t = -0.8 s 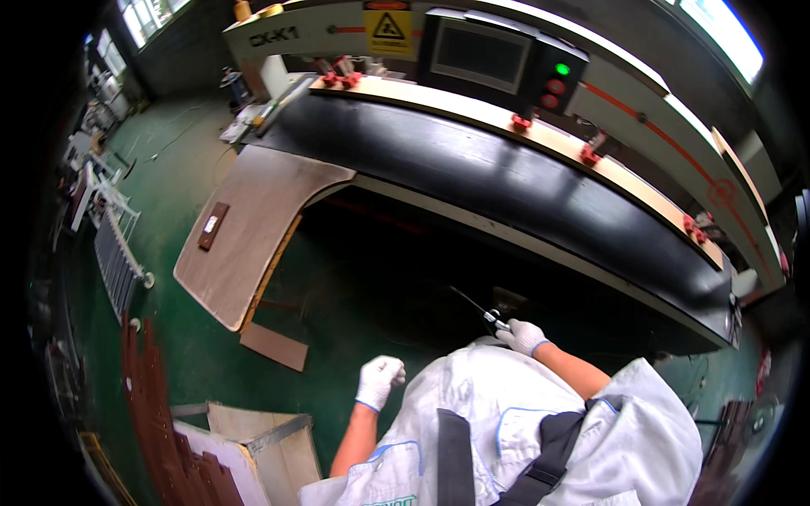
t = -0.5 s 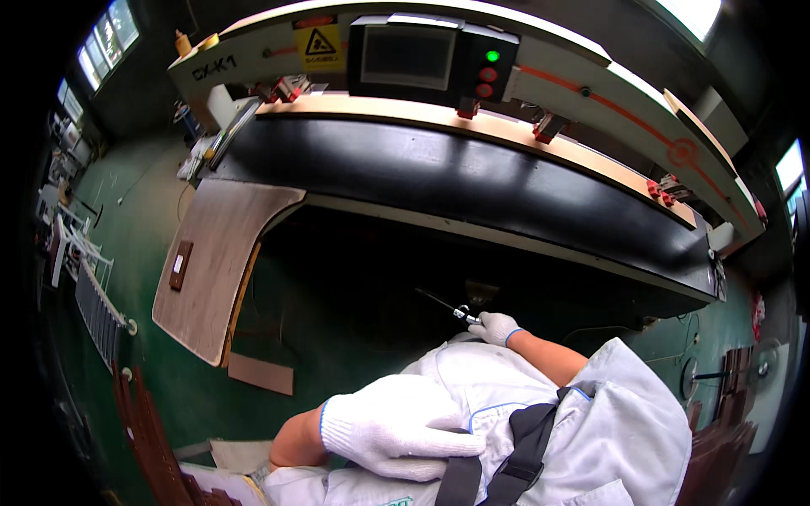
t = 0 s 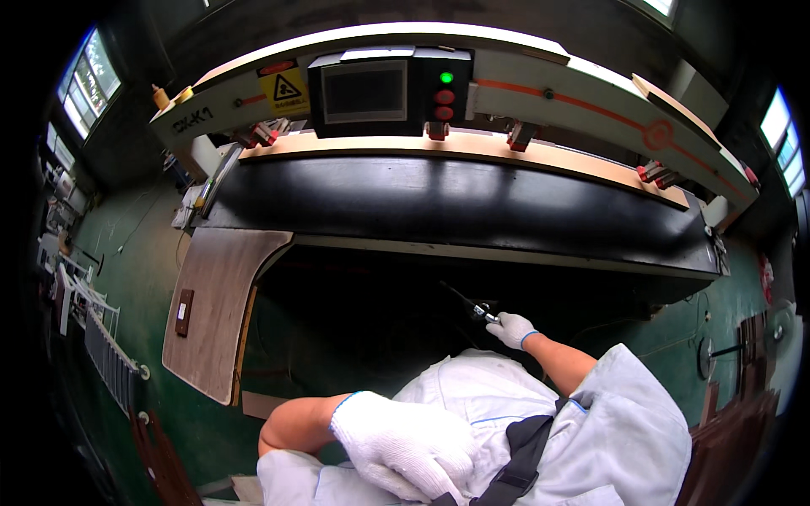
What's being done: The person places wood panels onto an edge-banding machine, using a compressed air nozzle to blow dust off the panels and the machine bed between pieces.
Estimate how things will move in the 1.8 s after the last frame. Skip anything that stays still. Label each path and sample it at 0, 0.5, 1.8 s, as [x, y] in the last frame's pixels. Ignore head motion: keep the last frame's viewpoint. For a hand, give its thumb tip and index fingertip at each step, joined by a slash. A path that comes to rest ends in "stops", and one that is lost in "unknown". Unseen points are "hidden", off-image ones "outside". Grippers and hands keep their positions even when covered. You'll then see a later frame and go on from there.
compressed air blow gun: [483, 312] [477, 312] [474, 248]
left hand: [422, 503]/outside outside [404, 342]/[406, 313]
right hand: [489, 328]/[501, 327] [481, 326]/[494, 323] [477, 263]/[488, 264]

